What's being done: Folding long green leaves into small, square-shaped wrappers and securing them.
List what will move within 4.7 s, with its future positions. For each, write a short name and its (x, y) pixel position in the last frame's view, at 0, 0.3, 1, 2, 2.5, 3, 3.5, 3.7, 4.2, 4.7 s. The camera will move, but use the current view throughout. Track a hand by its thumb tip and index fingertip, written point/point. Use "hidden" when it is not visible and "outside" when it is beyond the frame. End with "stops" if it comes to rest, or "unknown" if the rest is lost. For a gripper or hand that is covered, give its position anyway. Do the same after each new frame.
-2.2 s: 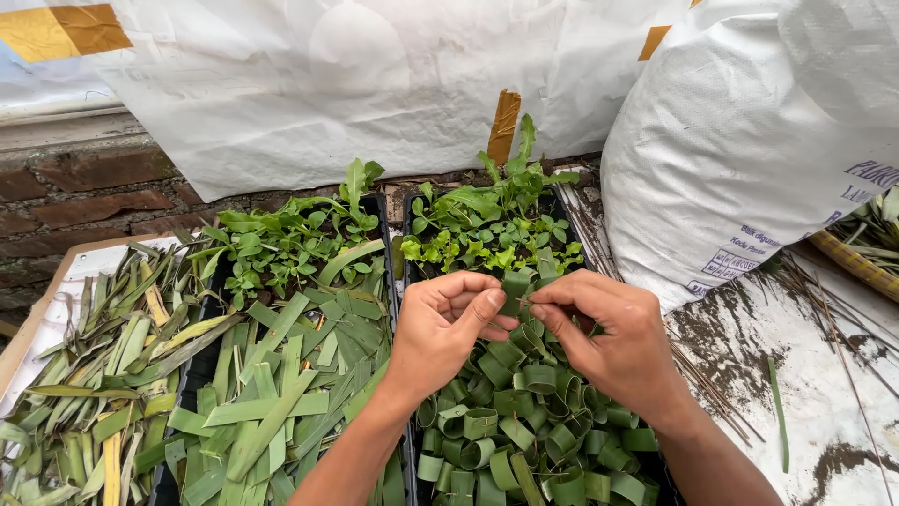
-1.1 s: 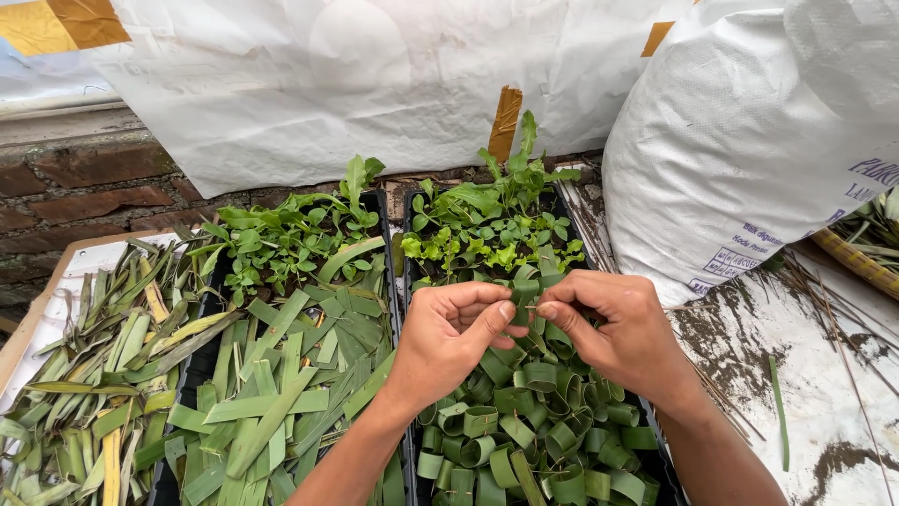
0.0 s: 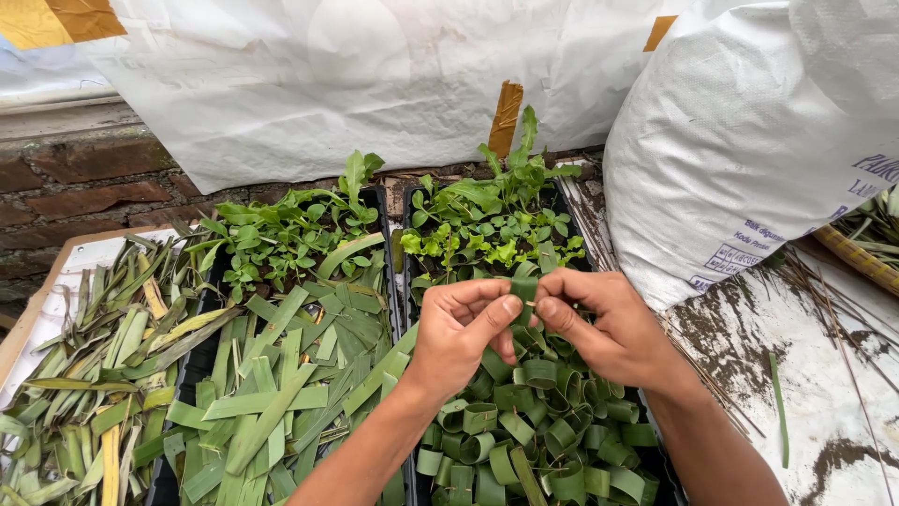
green leaf strip for a loop: hidden hidden hidden hidden (309, 350) (312, 346) (339, 341) (426, 315) (492, 301) (493, 317)
thin wooden stick: hidden hidden hidden (664, 232) (636, 245) (630, 250) (638, 248) (609, 283) (529, 381) (553, 352)
left hand: (520, 299)/(527, 293) (511, 295)/(515, 292) (526, 311)/(534, 311) (366, 372)/(365, 380) (275, 368)/(281, 394) (303, 354)/(305, 359) (327, 355)/(338, 357) (415, 332)/(418, 332) (497, 292)/(511, 262) (480, 281)/(485, 258)
right hand: (534, 295)/(530, 321) (545, 282)/(546, 325) (542, 292)/(537, 299) (661, 238)/(659, 220) (634, 254)/(628, 240) (631, 259)/(625, 248) (617, 273)/(610, 261) (554, 336)/(546, 299) (526, 352)/(508, 363) (520, 348)/(510, 348)

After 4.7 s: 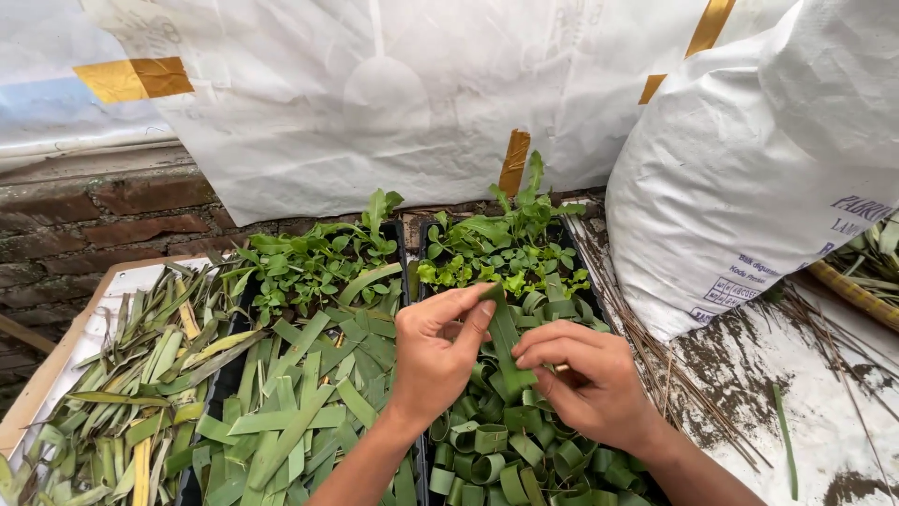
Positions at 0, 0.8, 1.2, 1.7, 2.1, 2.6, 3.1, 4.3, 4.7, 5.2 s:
green leaf strip for a loop: (504, 337) (519, 338) (520, 321) (528, 309) (530, 306) (527, 303) (514, 303) (522, 311) (510, 305) (512, 306)
thin wooden stick: (559, 370) (599, 324) (614, 309) (621, 308) (614, 313) (606, 318) hidden (566, 317) (530, 322) (532, 320)
left hand: (493, 305)/(497, 285) (500, 341)/(520, 325) (492, 323)/(499, 295) (534, 341)/(528, 325) (531, 335)/(530, 323) (520, 327)/(525, 321) (509, 320)/(514, 302) (529, 320)/(539, 306) (519, 316)/(529, 305) (521, 322)/(529, 306)
right hand: (529, 366)/(520, 366) (544, 351)/(531, 330) (539, 340)/(562, 317) (546, 327)/(559, 306) (550, 317)/(565, 308) (538, 321)/(546, 304) (529, 325)/(529, 304) (546, 330)/(540, 306) (538, 321)/(528, 325) (538, 320)/(533, 324)

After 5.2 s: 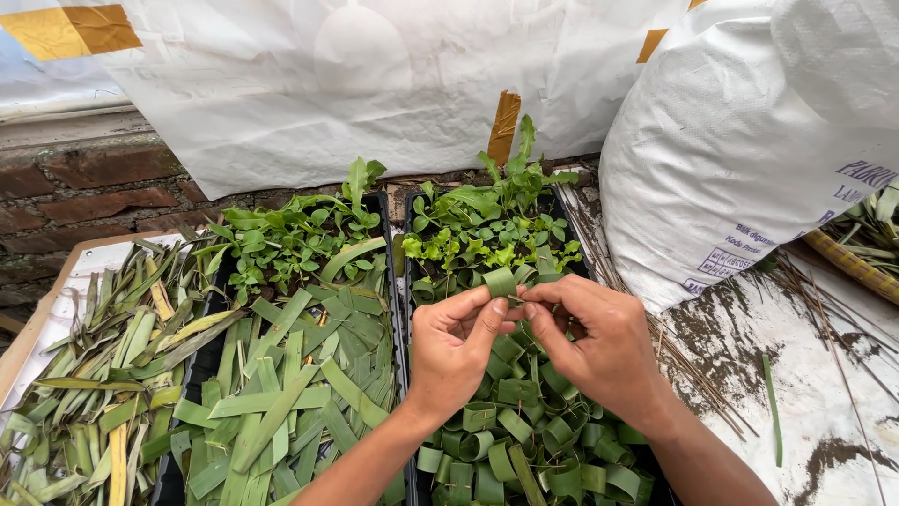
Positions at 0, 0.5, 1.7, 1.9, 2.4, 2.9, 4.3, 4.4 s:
green leaf strip for a loop: (500, 284) (497, 284) (419, 235) (435, 245) (474, 273) (503, 293) (476, 297) (470, 285)
thin wooden stick: (521, 299) (515, 300) (605, 244) (592, 255) (557, 282) (523, 309) (516, 301) (511, 311)
left hand: (510, 301)/(519, 284) (509, 302)/(519, 294) (423, 254)/(426, 234) (432, 260)/(440, 254) (482, 291)/(490, 273) (515, 317)/(522, 295) (492, 310)/(492, 303) (487, 305)/(487, 292)
right hand: (528, 299)/(522, 303) (524, 306)/(517, 300) (618, 258)/(602, 242) (566, 279)/(554, 280) (591, 263)/(586, 255) (533, 316)/(527, 309) (531, 315)/(525, 310) (532, 303)/(524, 316)

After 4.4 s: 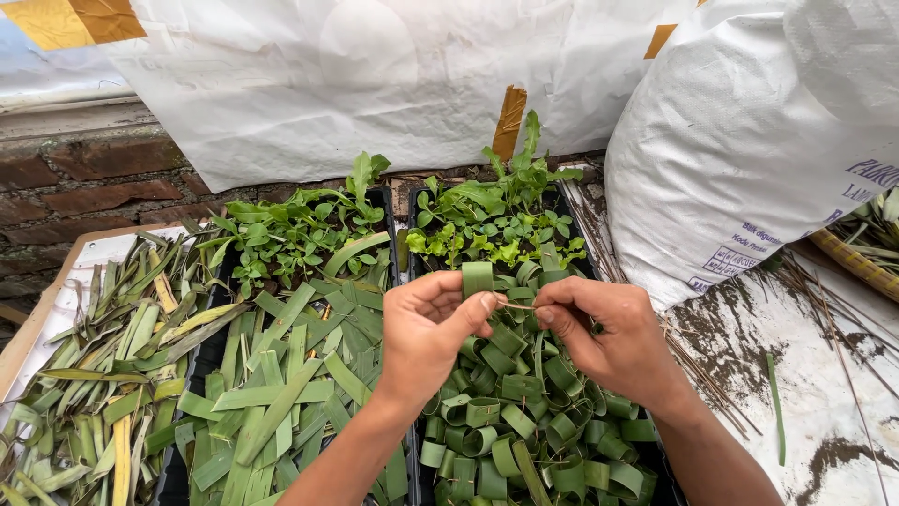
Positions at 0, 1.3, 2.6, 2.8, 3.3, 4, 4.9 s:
green leaf strip for a loop: (478, 280) (512, 332) (532, 297) (525, 296) (531, 294) (531, 297) (508, 283)
thin wooden stick: (518, 306) (526, 297) (590, 283) (582, 284) (591, 284) (590, 291) (527, 298)
left hand: (494, 300)/(494, 287) (516, 341)/(516, 336) (540, 326)/(549, 290) (537, 324)/(542, 287) (531, 319)/(512, 301) (538, 319)/(545, 293) (520, 310)/(525, 284)
right hand: (540, 299)/(532, 312) (535, 313)/(534, 317) (541, 308)/(541, 291) (535, 309)/(535, 292) (543, 300)/(542, 294) (542, 307)/(541, 299) (538, 311)/(532, 297)

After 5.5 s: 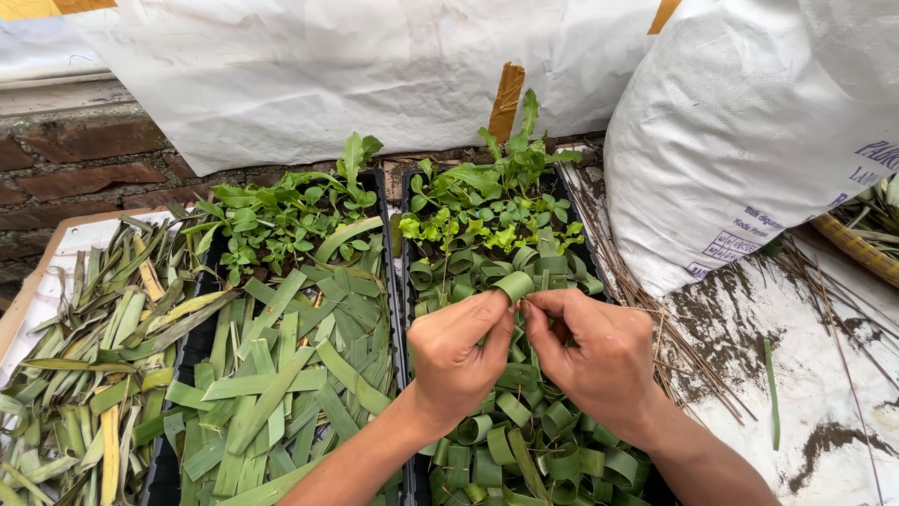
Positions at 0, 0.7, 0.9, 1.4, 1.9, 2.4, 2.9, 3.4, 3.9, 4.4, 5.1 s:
green leaf strip for a loop: (514, 285) (514, 275) (514, 279) (515, 290) (519, 297) (520, 285) (508, 269) (517, 280) (517, 279) (500, 270) (625, 262)
thin wooden stick: (521, 302) (522, 294) (522, 293) (528, 298) (532, 303) hidden hidden hidden (558, 295) hidden hidden
left hand: (508, 303)/(516, 303) (504, 286)/(523, 275) (503, 288)/(519, 284) (500, 296)/(508, 296) (506, 302)/(514, 303) (511, 302)/(515, 297) (514, 294)/(516, 296) (512, 298)/(518, 290) (505, 293)/(514, 291) (496, 289)/(498, 281) (497, 309)/(497, 278)
right hand: (526, 307)/(528, 304) (530, 285)/(523, 295) (531, 284)/(526, 296) (533, 288)/(528, 302) (532, 295)/(532, 308) (533, 292)/(526, 302) (529, 284)/(526, 292) (541, 278)/(547, 309) (530, 292)/(529, 283) (717, 213)/(714, 222) (636, 280)/(623, 269)

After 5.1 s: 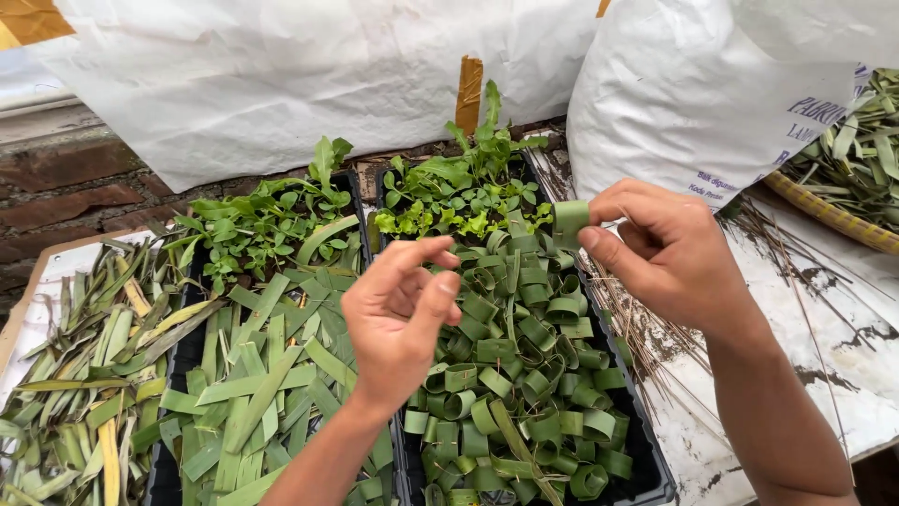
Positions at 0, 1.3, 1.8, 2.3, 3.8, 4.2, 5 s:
left hand: (455, 275)/(452, 247) (316, 394)/(328, 387) (293, 370)/(288, 360) (273, 385)/(254, 412) (207, 351)/(195, 341) (312, 314)/(315, 298) (288, 366)/(305, 353)
right hand: (580, 237)/(569, 229) (494, 275)/(487, 260) (510, 280)/(500, 265) (537, 270)/(526, 260) (536, 263)/(525, 252) (541, 265)/(529, 254) (545, 260)/(533, 250)

